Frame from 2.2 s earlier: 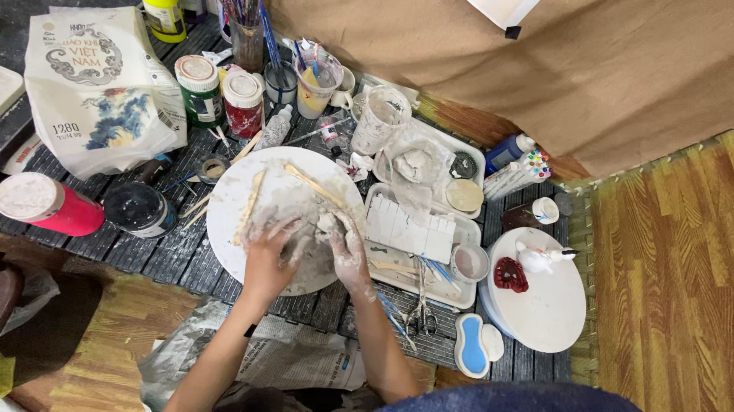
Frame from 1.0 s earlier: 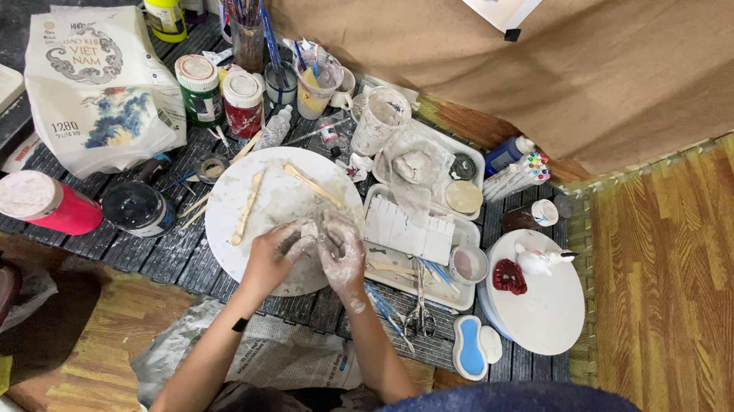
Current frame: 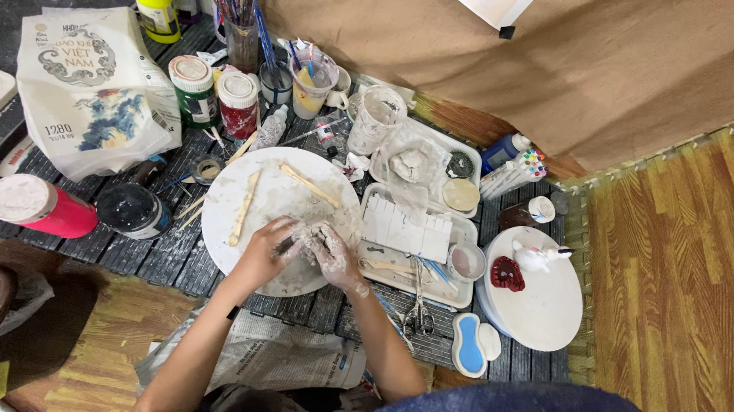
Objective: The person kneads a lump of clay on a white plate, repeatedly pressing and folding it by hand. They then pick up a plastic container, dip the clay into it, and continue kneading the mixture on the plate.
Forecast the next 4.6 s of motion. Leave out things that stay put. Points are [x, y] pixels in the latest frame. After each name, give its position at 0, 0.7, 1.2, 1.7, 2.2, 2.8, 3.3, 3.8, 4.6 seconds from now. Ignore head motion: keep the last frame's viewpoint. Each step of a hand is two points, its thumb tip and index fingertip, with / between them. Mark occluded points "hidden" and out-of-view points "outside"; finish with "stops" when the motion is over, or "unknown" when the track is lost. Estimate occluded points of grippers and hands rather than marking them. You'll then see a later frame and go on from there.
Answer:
grey clay lump: [305, 236] [309, 227] [314, 227] [354, 204] [353, 199] [320, 205] [314, 222] stops
left hand: [298, 249]/[301, 223] [297, 251]/[294, 226] [297, 243]/[292, 223] [294, 235]/[278, 219] [296, 243]/[285, 225] [291, 239]/[277, 220] [281, 236]/[272, 219] [286, 240]/[276, 219] [295, 245]/[288, 229]
right hand: [311, 240]/[307, 229] [315, 235]/[313, 217] [317, 238]/[324, 218] [352, 217]/[353, 204] [349, 211]/[353, 195] [321, 218]/[325, 204] [319, 222]/[322, 205] [328, 219]/[334, 201] [325, 220]/[327, 214]

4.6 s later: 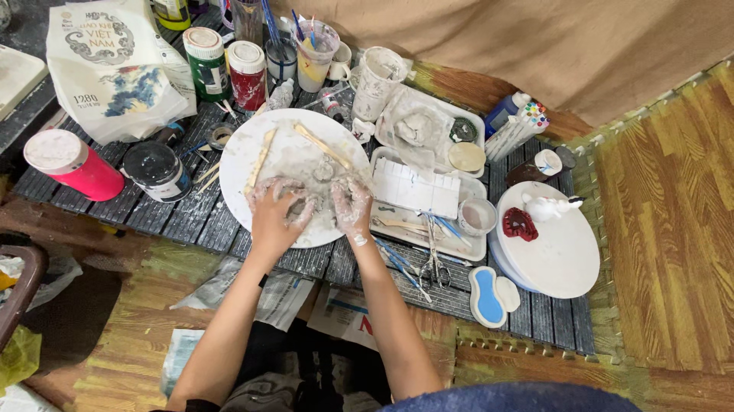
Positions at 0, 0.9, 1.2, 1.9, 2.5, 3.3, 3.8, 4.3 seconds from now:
grey printed newspaper sheet: [270, 295] [270, 295] [270, 295] [270, 295] [214, 281] [233, 297] [299, 331] [281, 327]
left hand: [309, 209]/[302, 194] [298, 208]/[301, 188] [299, 202]/[298, 187] [292, 199]/[297, 179] [286, 288]/[278, 278] [309, 311]/[312, 303] [421, 352]/[421, 341] [426, 350]/[434, 339]
right hand: [336, 185]/[337, 181] [323, 188]/[323, 180] [328, 184]/[324, 172] [329, 177]/[330, 167] [346, 193]/[344, 179] [356, 204]/[351, 196] [421, 236]/[417, 228] [391, 233]/[386, 226]

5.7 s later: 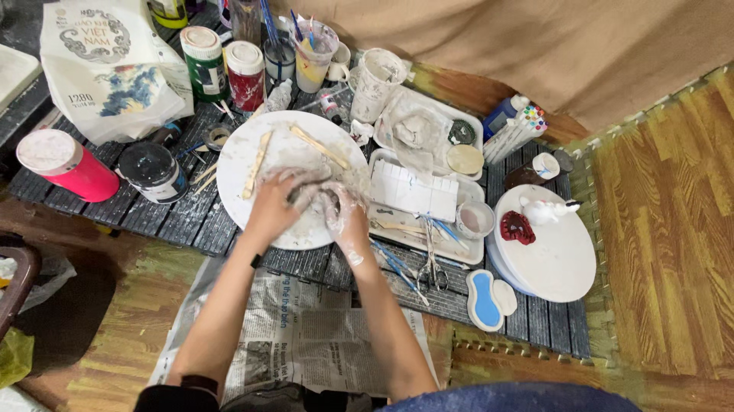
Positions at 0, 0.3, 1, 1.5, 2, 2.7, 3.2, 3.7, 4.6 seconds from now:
grey clay lump: [320, 197] [315, 182] [315, 182] [315, 181] [314, 175] [314, 179] [315, 185] [309, 182] [313, 187]
left hand: [314, 196]/[316, 176] [311, 195]/[311, 172] [306, 190]/[308, 171] [309, 187]/[308, 172] [306, 185]/[305, 170] [310, 187]/[306, 174] [309, 187]/[307, 174] [301, 178]/[297, 166] [310, 193]/[311, 178]
right hand: [325, 197]/[327, 186] [323, 183]/[322, 174] [317, 186]/[319, 174] [321, 185]/[321, 174] [317, 186]/[320, 167] [319, 188]/[321, 173] [322, 190]/[316, 178] [316, 186]/[323, 161] [315, 190]/[317, 181]

